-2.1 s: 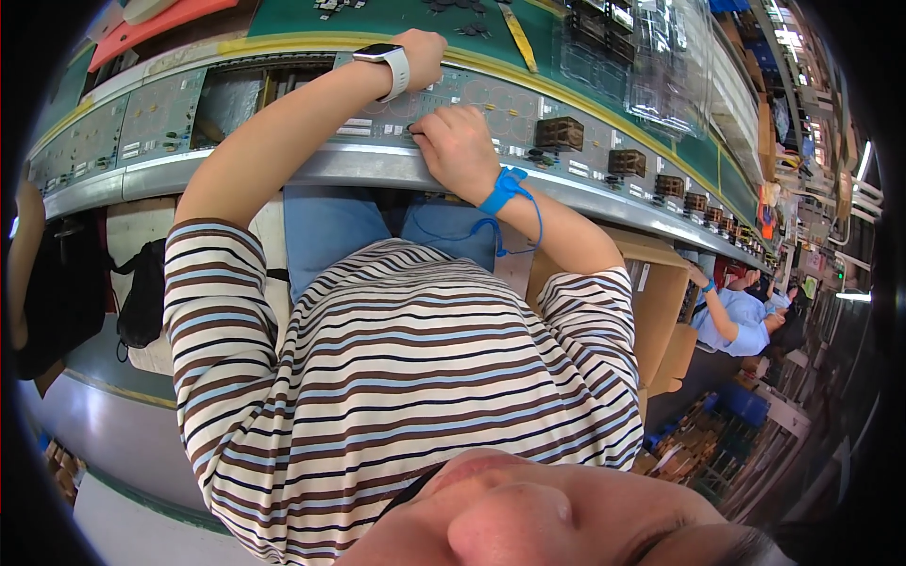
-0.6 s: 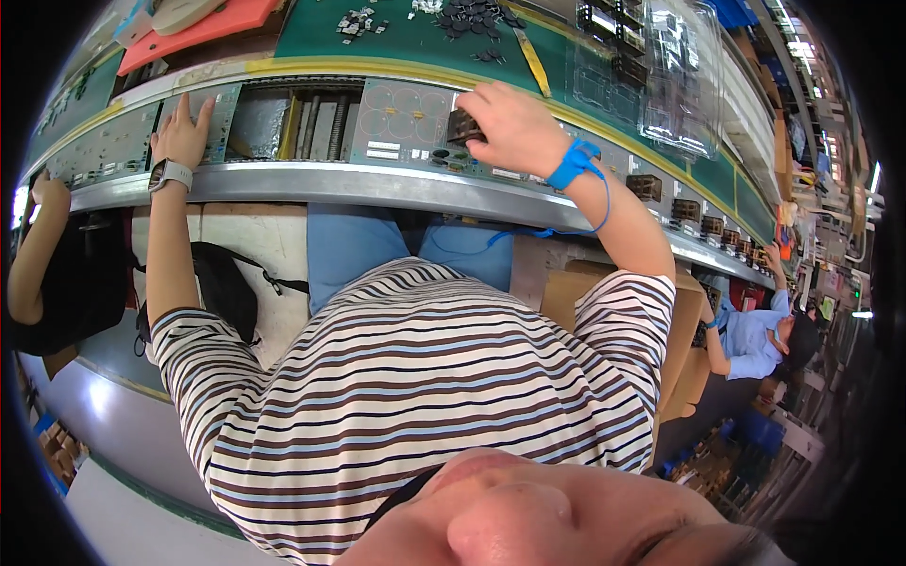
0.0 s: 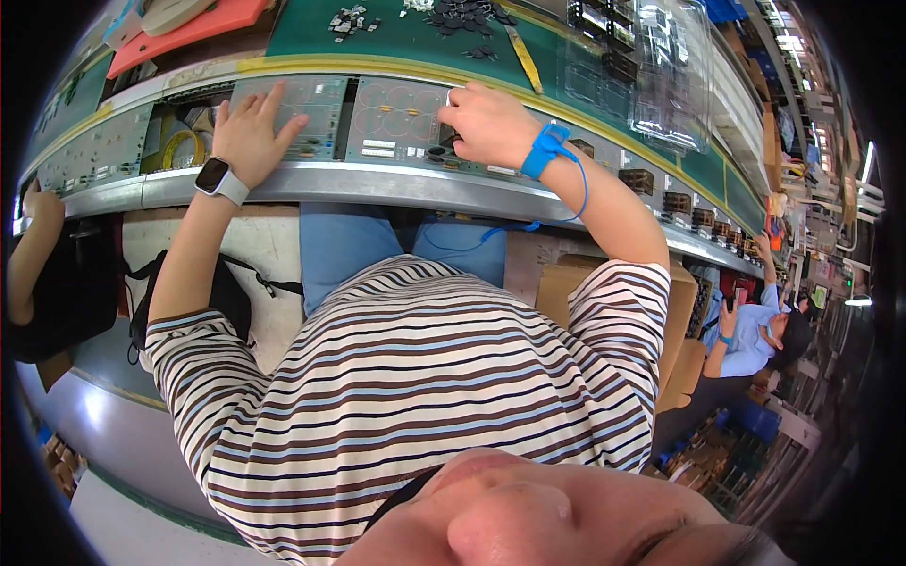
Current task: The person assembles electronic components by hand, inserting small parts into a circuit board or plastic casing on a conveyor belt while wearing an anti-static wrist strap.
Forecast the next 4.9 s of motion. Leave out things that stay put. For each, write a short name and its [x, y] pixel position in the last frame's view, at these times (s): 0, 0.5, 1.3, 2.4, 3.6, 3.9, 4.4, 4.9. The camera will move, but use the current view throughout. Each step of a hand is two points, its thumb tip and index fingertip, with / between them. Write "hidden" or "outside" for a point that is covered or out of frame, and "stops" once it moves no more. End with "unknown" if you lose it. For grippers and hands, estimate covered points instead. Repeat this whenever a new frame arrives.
brown block transformer: [452, 134] [469, 134] [512, 137] stops
grey circuit board: [411, 122] [433, 120] [468, 127] stops
grey circuit board: [286, 119] [321, 118] [351, 122] stops
black disc component: hidden hidden hidden hidden [429, 59] [384, 97] [366, 137] [368, 138]
left hand: [299, 118]/[277, 79] [352, 136]/[335, 87] [374, 33]/[363, 29] [390, 98]/[393, 90] [400, 124]/[411, 122] [350, 26]/[358, 16] [339, 14]/[348, 4] outside
right hand: [465, 136]/[456, 122] [492, 137]/[476, 128] [405, 31]/[402, 28] [455, 64]/[449, 59] [434, 62]/[430, 52] [392, 97]/[384, 91] [375, 138]/[367, 135] [376, 139]/[371, 136]

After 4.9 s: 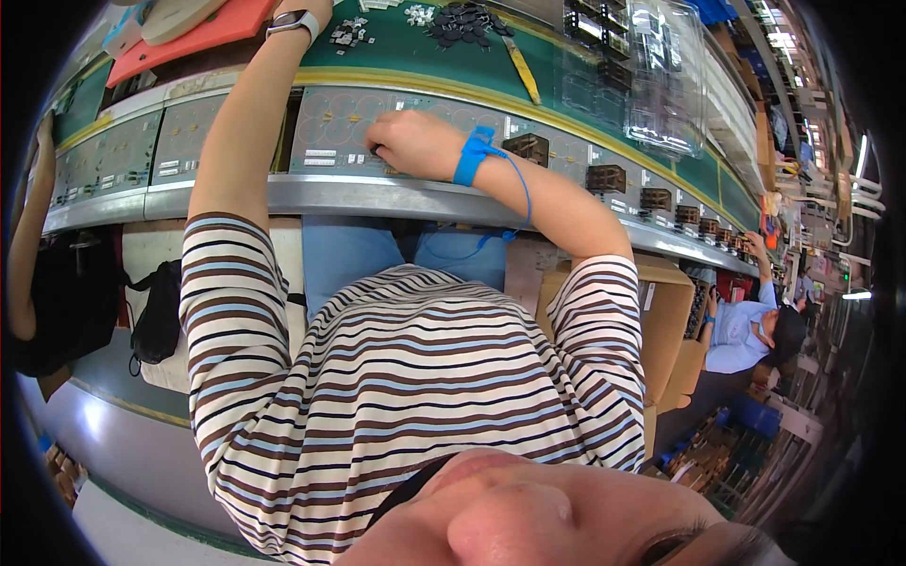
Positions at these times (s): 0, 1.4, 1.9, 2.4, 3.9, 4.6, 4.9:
black disc component: [374, 150] [397, 158] stops
black disc component: hidden [379, 191] [391, 190] [391, 163] [384, 164] [408, 160] [419, 158]
left hand: outside [386, 89]/[386, 82] [392, 93]/[391, 88] stops
right hand: [381, 152]/[376, 148] [389, 190]/[373, 182] [396, 190]/[384, 181] [397, 165]/[390, 159] [394, 164]/[385, 160] [392, 163]/[387, 157] [583, 59]/[577, 40]

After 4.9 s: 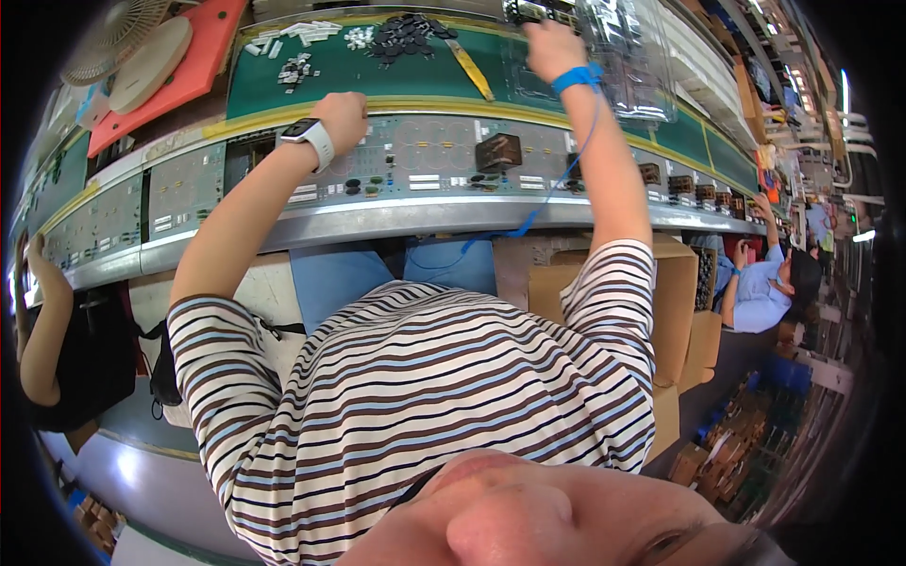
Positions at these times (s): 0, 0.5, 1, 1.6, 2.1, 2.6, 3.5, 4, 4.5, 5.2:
brown block transformer: [529, 20] [558, 40] [362, 160] [357, 164] [443, 159] stops
grey circuit board: [184, 190] [184, 190] [193, 186] [242, 177] [283, 168] [312, 166] stops
small white connector: hidden hidden hidden hidden [355, 36] [349, 48] [374, 143] stops
small grey component: hidden hidden hidden hidden hidden hidden [301, 79] [369, 151] [374, 155] [378, 161]
left hand: [359, 119]/[359, 117] [327, 121]/[332, 99] [162, 178]/[151, 171] [208, 167]/[199, 153] [246, 161]/[236, 142] [275, 159]/[266, 136] [298, 89]/[291, 85] [361, 158]/[366, 149] [363, 160]/[367, 152] [284, 39]/[275, 37]
right hand: [539, 47]/[529, 30] [568, 52]/[565, 27] [398, 157]/[380, 129] [386, 159]/[371, 131] [370, 48]/[362, 46] [359, 50]/[357, 46] [376, 145]/[374, 142] [373, 146]/[376, 144] [407, 72]/[399, 62] [406, 57]/[403, 51]

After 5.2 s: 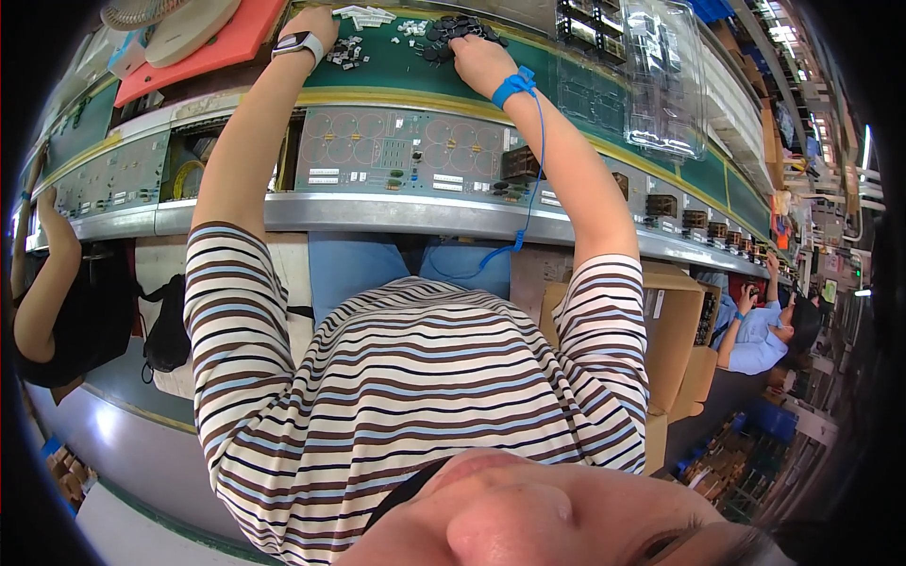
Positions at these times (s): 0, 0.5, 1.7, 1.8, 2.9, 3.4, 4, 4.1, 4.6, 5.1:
grey circuit board: [133, 170] [133, 170] [133, 170] [133, 170] [133, 170] [133, 170] [170, 137] [139, 176] [169, 160] [233, 149]
long white connector: hidden [368, 75] [398, 119] [397, 119] [417, 121] [424, 128] stops
black disc component: hidden [436, 65] [374, 172] [373, 173] [411, 171] stops
black disc component: hidden hidden hidden hidden [459, 52] [438, 75] [413, 174] [393, 182] [402, 180] [407, 177]
left hand: [336, 16]/[327, 13] [360, 75]/[366, 70] [398, 112]/[394, 105] [399, 113]/[395, 106] [422, 113]/[420, 110] [429, 119]/[428, 100] [141, 146]/[106, 151] [150, 147]/[119, 152] [179, 150]/[157, 153] [245, 160]/[219, 146]
right hand: [458, 56]/[456, 49] [444, 67]/[434, 59] [385, 169]/[383, 164] [384, 170]/[383, 166] [463, 59]/[461, 55] [456, 77]/[455, 67] [432, 186]/[424, 182] [435, 184]/[427, 181] [435, 180]/[428, 177] [435, 171]/[422, 160]

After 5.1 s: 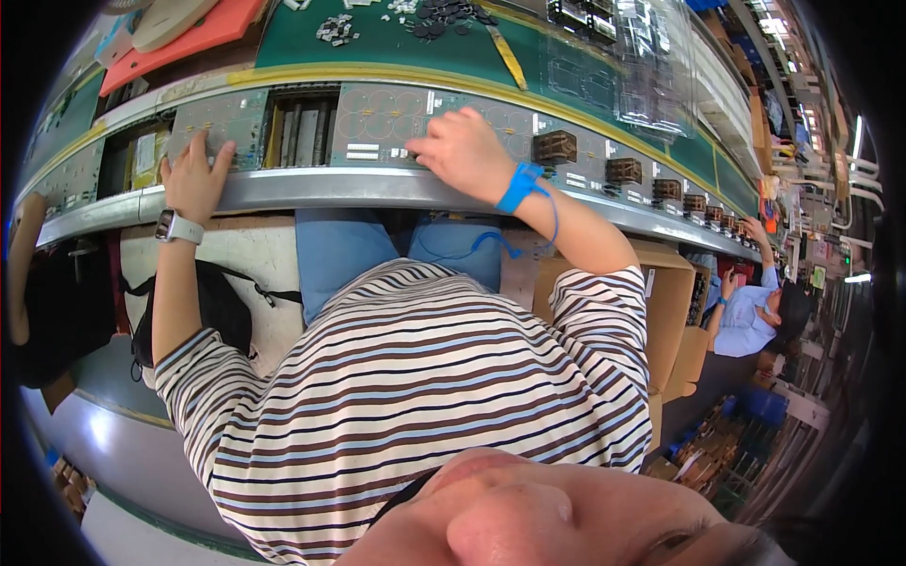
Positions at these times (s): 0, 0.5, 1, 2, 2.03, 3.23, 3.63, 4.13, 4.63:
brown block transformer: hidden [561, 9] [480, 63] [464, 129] [465, 128] [479, 132] stops
grey circuit board: [217, 133] [283, 124] [285, 120] [311, 125] [312, 125] [332, 129] stops
black disc component: [413, 153] [448, 144] [448, 144] [448, 144] [448, 144] [448, 144] [448, 144] hidden hidden
small grey component: hidden hidden hidden hidden hidden [345, 33] [356, 90] [369, 108] [378, 114]
small white connector: hidden hidden hidden hidden hidden hidden hidden [358, 13] [399, 84]
left hand: [229, 145]/[202, 133] [298, 166]/[270, 128] [310, 178]/[286, 126] [347, 184]/[328, 126] [350, 184]/[330, 127] [340, 35]/[339, 30] [348, 97]/[353, 88] [361, 108]/[368, 102] [377, 115]/[381, 98]
right hand: [432, 150]/[418, 138] [571, 19]/outside [492, 90]/[487, 52] [482, 148]/[471, 117] [484, 149]/[473, 117] [495, 150]/[484, 119] [427, 63]/[413, 47] [362, 28]/[362, 24] [418, 81]/[405, 81]

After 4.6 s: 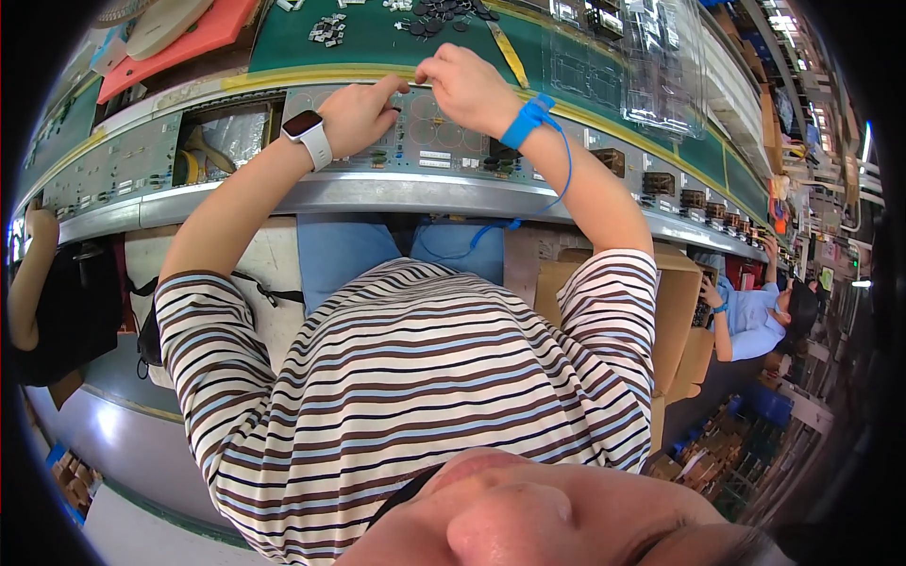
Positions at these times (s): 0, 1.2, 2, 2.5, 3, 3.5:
small grey component: [395, 112] [403, 130] stops
small white connector: [418, 81] [411, 106] [405, 118] stops
long white connector: hidden hidden hidden hidden outside [379, 102]
black disc component: hidden hidden hidden hidden [443, 18] [415, 46]
left hand: [395, 114]/[399, 95] [400, 129]/[396, 123] [328, 7]/[326, 3] [341, 2]/outside outside [379, 89]/[378, 85]
right hand: [438, 78]/[424, 78] [420, 108]/[414, 106] [411, 122]/[406, 115] [413, 35]/[414, 21] [439, 22]/[443, 11] [422, 55]/[411, 50]

